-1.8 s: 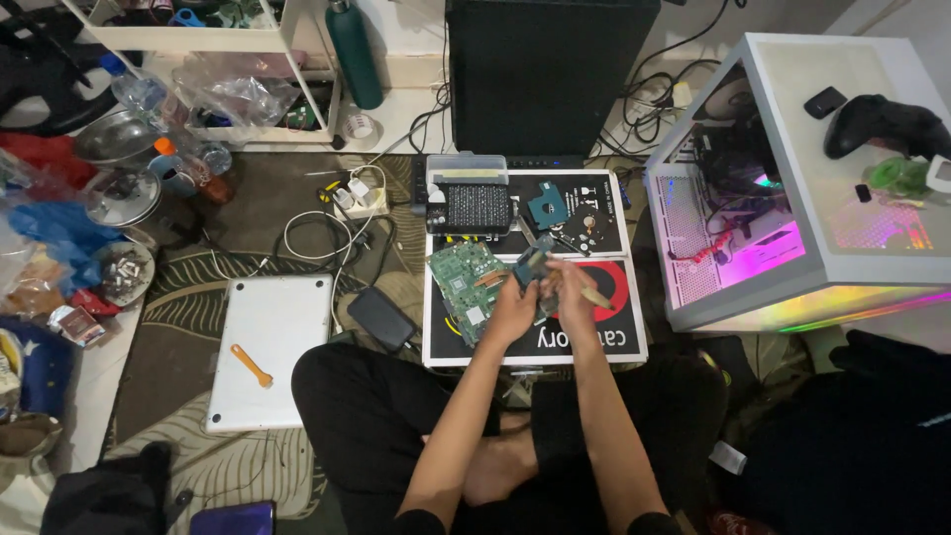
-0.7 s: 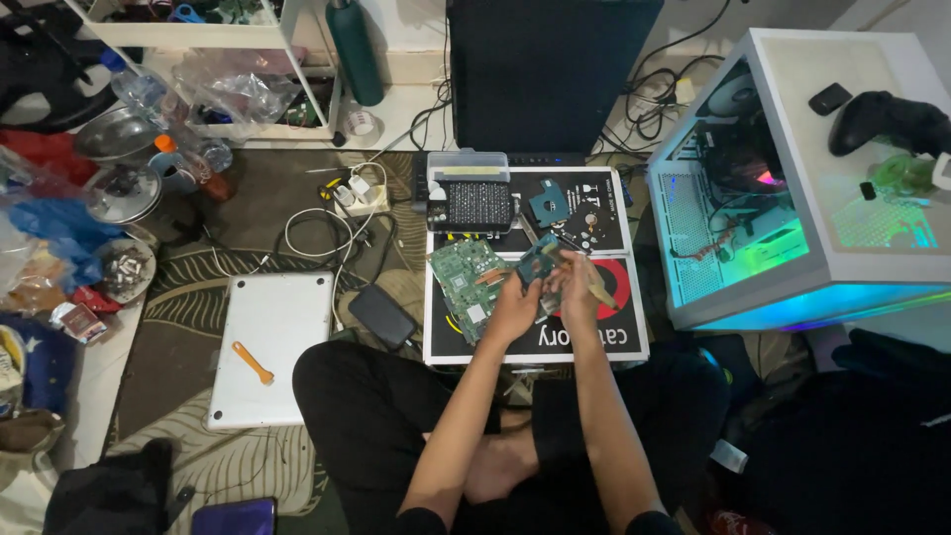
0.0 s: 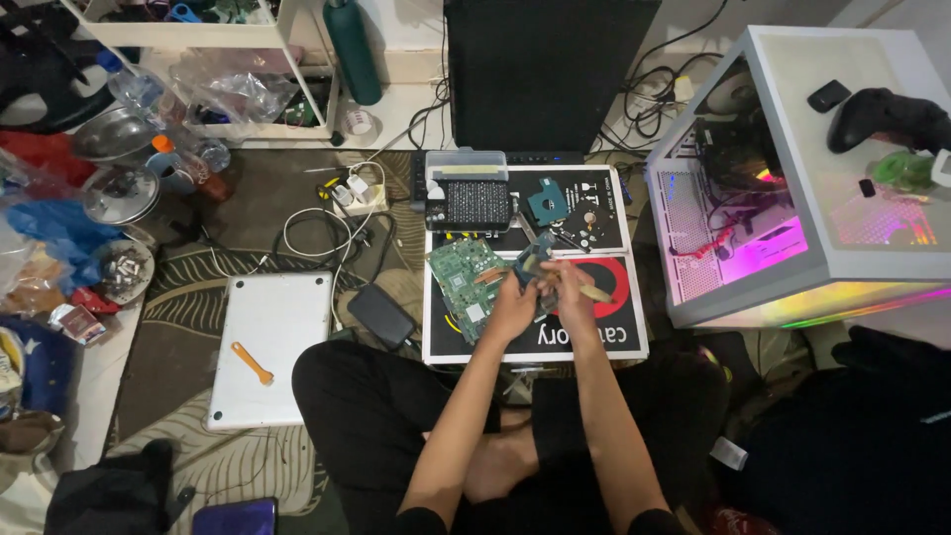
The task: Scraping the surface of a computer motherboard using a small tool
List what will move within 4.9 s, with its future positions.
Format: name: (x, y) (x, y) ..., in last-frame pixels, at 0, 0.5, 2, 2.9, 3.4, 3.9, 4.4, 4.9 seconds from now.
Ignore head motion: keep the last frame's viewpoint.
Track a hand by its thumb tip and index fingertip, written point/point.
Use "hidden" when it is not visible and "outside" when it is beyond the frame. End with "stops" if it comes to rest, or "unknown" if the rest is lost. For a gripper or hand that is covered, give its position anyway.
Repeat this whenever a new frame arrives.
right hand: (564, 261)/(544, 263) (576, 254)/(561, 248) (579, 256)/(562, 250) (575, 255)/(559, 250) (565, 260)/(547, 261) (574, 256)/(560, 252) stops

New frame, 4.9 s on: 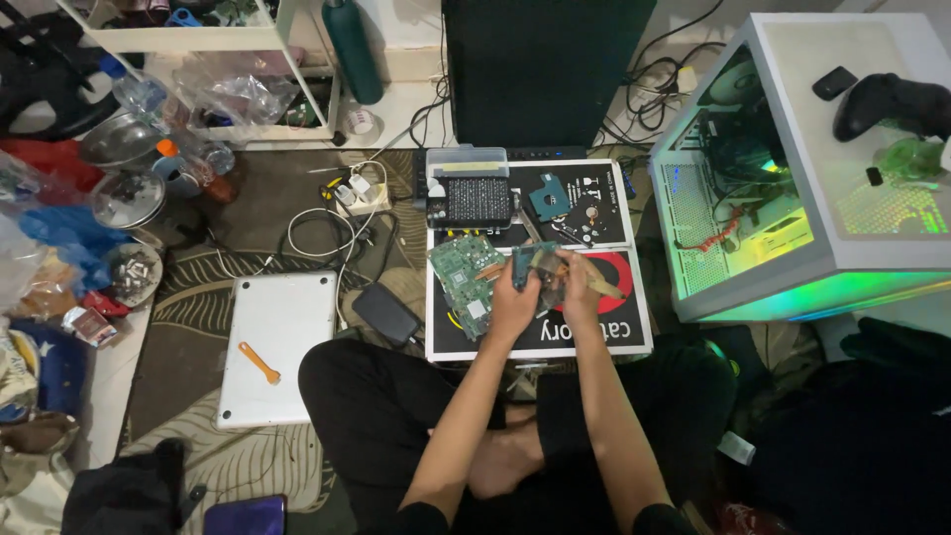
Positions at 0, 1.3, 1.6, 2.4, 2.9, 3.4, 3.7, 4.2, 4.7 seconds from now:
small blue circuit board: (528, 265) (528, 286) stops
wooden-handled paintbrush: (582, 276) (584, 296) (585, 295) (584, 293) (581, 297) (588, 291) (588, 289) (582, 295) (581, 298)
left hand: (539, 271)/(538, 264) (542, 294)/(540, 284) (536, 291)/(539, 278) (539, 294)/(541, 301) stops
right hand: (573, 254)/(556, 250) (573, 275)/(555, 274) (575, 272)/(557, 272) (576, 271)/(555, 270) (566, 276)/(547, 279) (582, 269)/(562, 265) (582, 269)/(563, 266) (571, 273)/(552, 274) (567, 276)/(547, 278)

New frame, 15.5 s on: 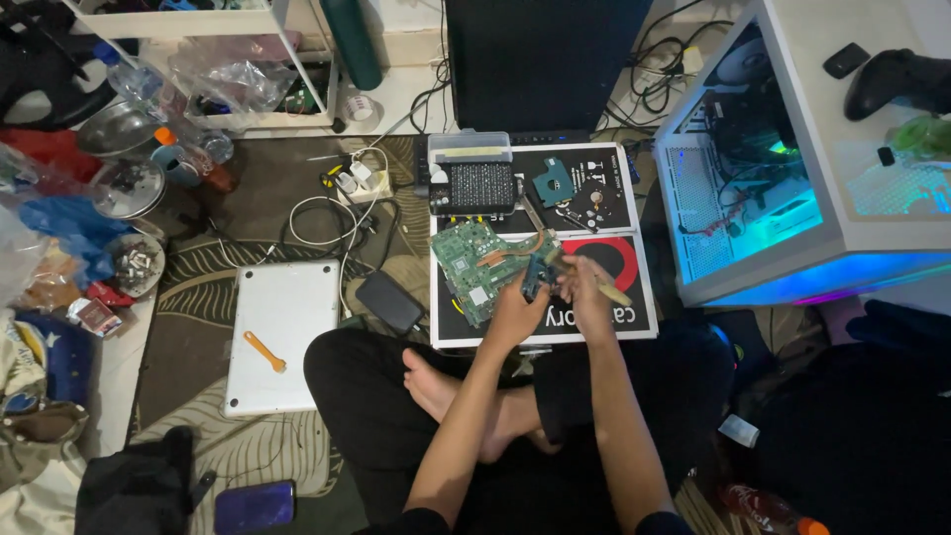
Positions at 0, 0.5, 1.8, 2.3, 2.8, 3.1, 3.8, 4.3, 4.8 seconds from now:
left hand: (543, 287)/(543, 295) (542, 285)/(544, 294) (542, 285)/(545, 293) (544, 286)/(545, 285) (545, 285)/(536, 269) (544, 287)/(519, 264) (543, 288)/(535, 270) (544, 286)/(539, 265) (549, 300)/(540, 255)

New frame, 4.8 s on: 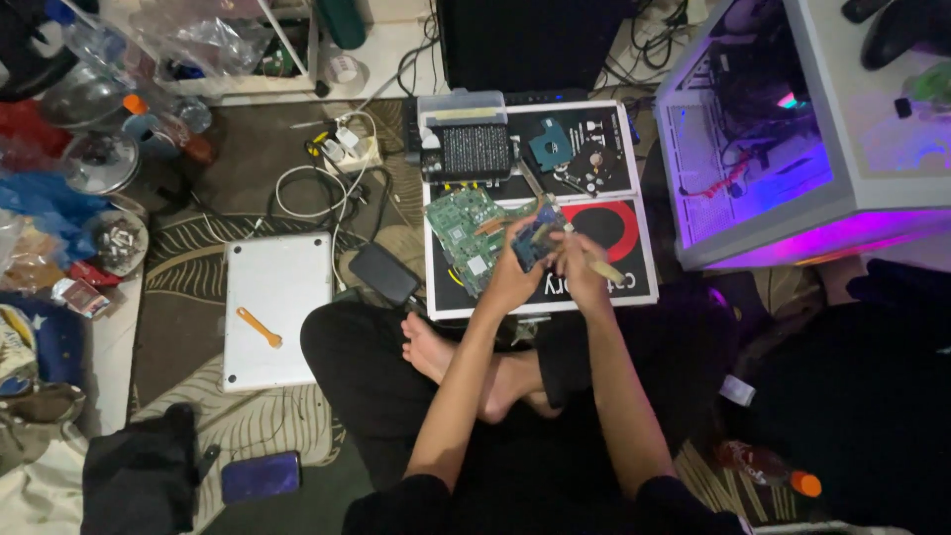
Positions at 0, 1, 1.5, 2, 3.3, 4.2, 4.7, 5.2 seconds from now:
wooden-handled paintbrush: (580, 254) (580, 260) (585, 254) (600, 247) (582, 259) (569, 264) stops
left hand: (545, 263)/(535, 217) (546, 266)/(542, 220) (541, 262)/(543, 218) (538, 256)/(539, 219) (544, 255)/(534, 221) (507, 240)/(521, 219) stops
right hand: (571, 236)/(552, 236) (566, 242)/(551, 239) (579, 237)/(573, 229) (626, 233)/(604, 244) (586, 242)/(585, 253) (555, 253)/(547, 249) (563, 248)/(552, 240) (562, 248)/(550, 239)

